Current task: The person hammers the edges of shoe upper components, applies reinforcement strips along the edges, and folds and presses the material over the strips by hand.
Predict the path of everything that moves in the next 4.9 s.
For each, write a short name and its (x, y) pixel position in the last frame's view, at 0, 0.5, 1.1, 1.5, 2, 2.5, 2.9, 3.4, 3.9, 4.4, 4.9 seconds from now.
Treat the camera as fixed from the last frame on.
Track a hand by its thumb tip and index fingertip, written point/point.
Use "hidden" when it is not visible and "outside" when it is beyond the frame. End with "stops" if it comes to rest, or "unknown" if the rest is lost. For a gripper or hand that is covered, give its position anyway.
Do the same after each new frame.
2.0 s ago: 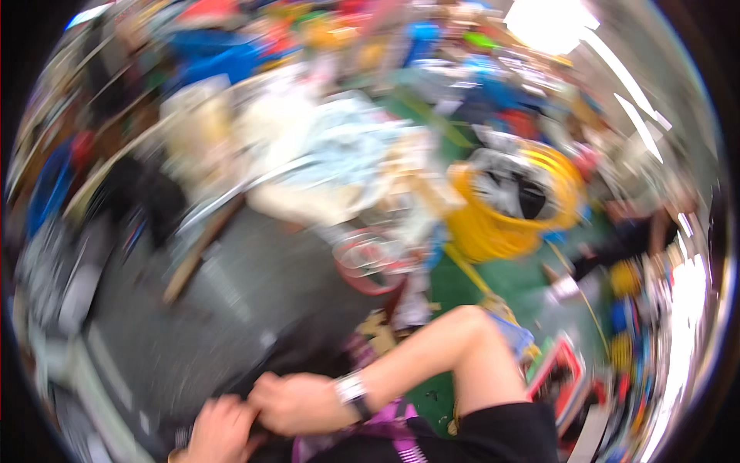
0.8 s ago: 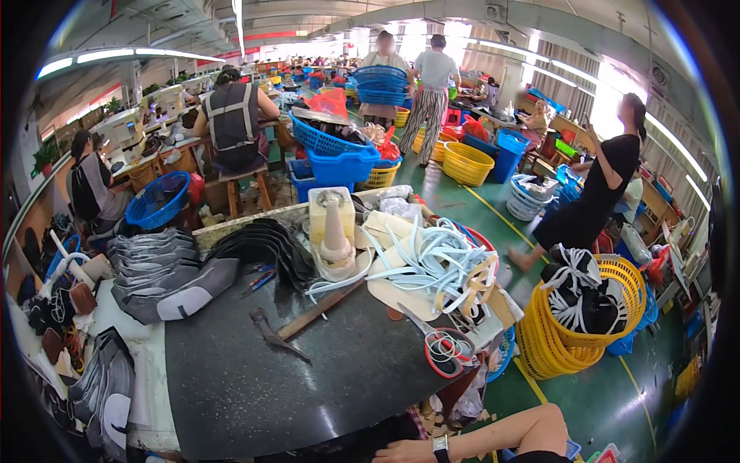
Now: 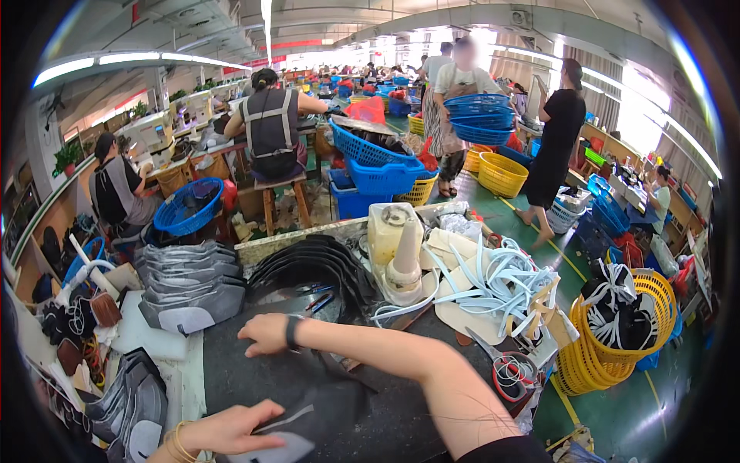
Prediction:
wooden-handled cobbler's hammer: (353, 363) (382, 376) (464, 424) (462, 391) (455, 400) (450, 403) (436, 415) (425, 430) (411, 445) outside (422, 435)
grey shoe upper with black lining: (289, 428) (340, 440) (340, 436) (339, 427) (346, 431) (345, 434) (344, 445) (336, 449) (348, 462) (318, 454) (360, 441)
left hand: (284, 446)/(279, 420) (375, 452)/(374, 443) (399, 423)/(395, 421) (387, 423)/(378, 420) (392, 427)/(386, 418) (378, 446)/(388, 430) (362, 460)/(373, 445) (333, 452)/(344, 438) (346, 462)/(343, 453) outside (340, 462)/(345, 450)
right hand: (250, 354)/(248, 343) (342, 403)/(306, 373) (446, 442)/(430, 427) (450, 404)/(439, 396) (439, 412)/(439, 402) (432, 413)/(434, 399) (416, 415)/(424, 406) (402, 441)/(405, 429) (391, 454)/(388, 438) outside/(349, 460) (395, 441)/(396, 428)

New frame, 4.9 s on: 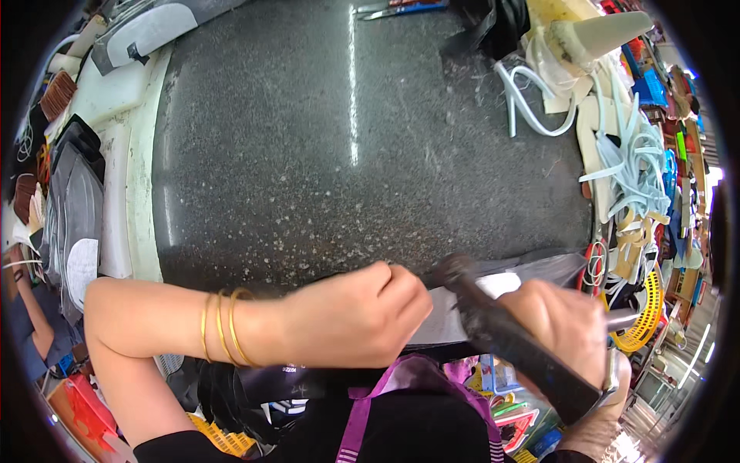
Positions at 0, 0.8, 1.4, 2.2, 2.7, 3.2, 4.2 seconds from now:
wooden-handled cobbler's hammer: (526, 336) (463, 347) (448, 303) (476, 118) stops
grey shoe upper with black lining: (437, 310) (417, 313) (407, 318) (458, 290) (440, 260) (439, 263) (425, 273)
light blue reinforcement strip: (536, 127) (536, 127) (536, 127) (536, 127) (531, 125) (505, 336) (404, 290)
left hand: (371, 312)/(387, 292) (309, 304)/(321, 285) (309, 306)/(320, 285) (428, 321)/(458, 296) (415, 329)/(435, 313) (331, 302)/(355, 266) (358, 338)/(361, 287)
right hand: (492, 332)/(509, 315) (430, 344)/(436, 330) (419, 326)/(409, 296) (476, 334)/(490, 293) (534, 140)/(542, 133) (530, 359)/(509, 354) (433, 328)/(432, 312)

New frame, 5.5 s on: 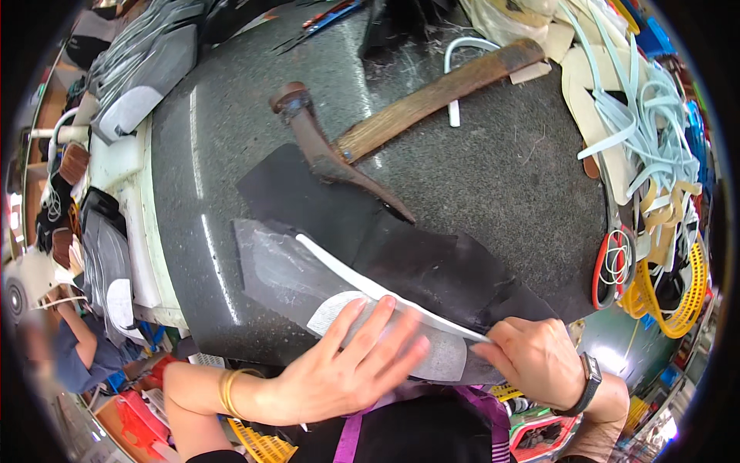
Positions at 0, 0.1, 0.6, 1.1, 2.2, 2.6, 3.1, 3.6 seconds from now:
grey shoe upper with black lining: (382, 289) (384, 294) (375, 295) (389, 289) (406, 297) (395, 331) (388, 337) (363, 342)
light blue reinforcement strip: (384, 296) (386, 300) (386, 311) (401, 311) (427, 318) (347, 311) (340, 335) (326, 348)
left hand: (384, 367)/(404, 334) (400, 373)/(422, 343) (421, 376)/(435, 350) (436, 372)/(451, 344) (480, 368)/(513, 339) (420, 381)/(431, 364) (375, 407)/(390, 361) (334, 408)/(348, 366)
right hand: (473, 359)/(501, 353) (475, 367)/(501, 360) (491, 353)/(509, 342) (510, 337)/(521, 335) (527, 314)/(522, 292) (511, 359)/(515, 348) (486, 376)/(482, 359) (455, 382)/(441, 362)

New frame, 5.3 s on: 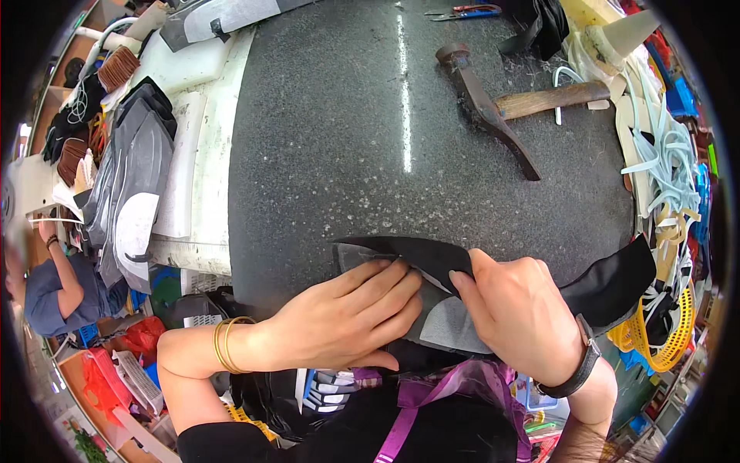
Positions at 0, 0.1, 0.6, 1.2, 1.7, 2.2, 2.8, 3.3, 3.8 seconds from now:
grey shoe upper with black lining: (468, 295) (468, 290) (477, 316) (473, 319) (468, 320) (465, 284) (469, 284) (455, 288) (451, 286)
left hand: (395, 364)/(411, 299) (392, 366)/(411, 300) (401, 368)/(407, 301) (375, 371)/(372, 314) (373, 338)/(397, 297) (390, 329)/(422, 263) (503, 279)/(478, 269) (431, 339)/(451, 313) (460, 327)/(445, 315)
right hand: (458, 280)/(478, 289) (457, 278)/(477, 287) (438, 334)/(443, 305) (432, 340)/(430, 324) (444, 360)/(437, 330) (470, 331)/(483, 301) (509, 344)/(502, 320) (522, 347)/(503, 329) (507, 362)/(493, 345)

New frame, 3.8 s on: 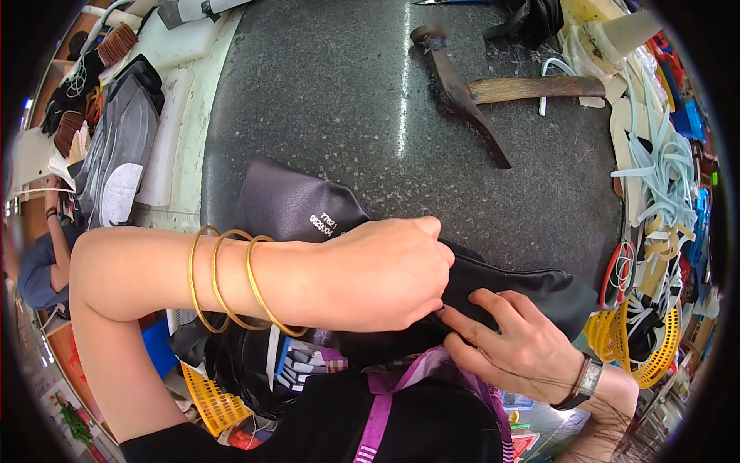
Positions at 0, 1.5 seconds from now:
grey shoe upper with black lining: (416, 272) (430, 327)
left hand: (421, 315)/(407, 300) (375, 346)/(406, 327)
right hand: (470, 358)/(455, 338) (537, 360)/(544, 332)

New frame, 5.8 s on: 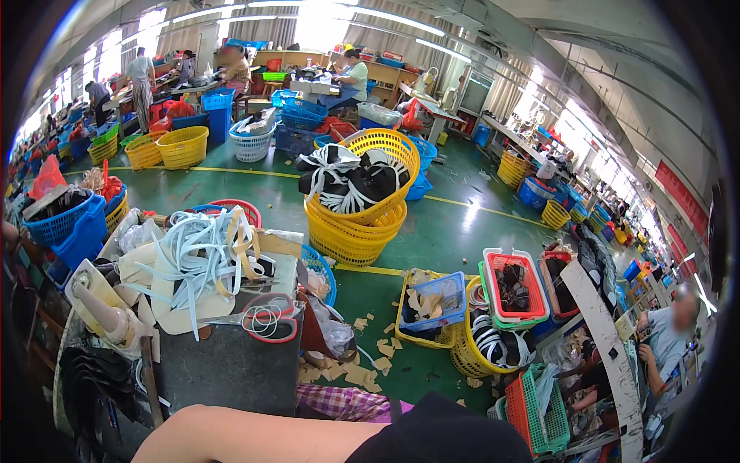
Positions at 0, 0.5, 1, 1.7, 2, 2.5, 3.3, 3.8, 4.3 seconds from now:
wooden-handled cobbler's hammer: (151, 388) (151, 388) (151, 388) (185, 406) (286, 371) (274, 362) (271, 368) (273, 388) (281, 402)

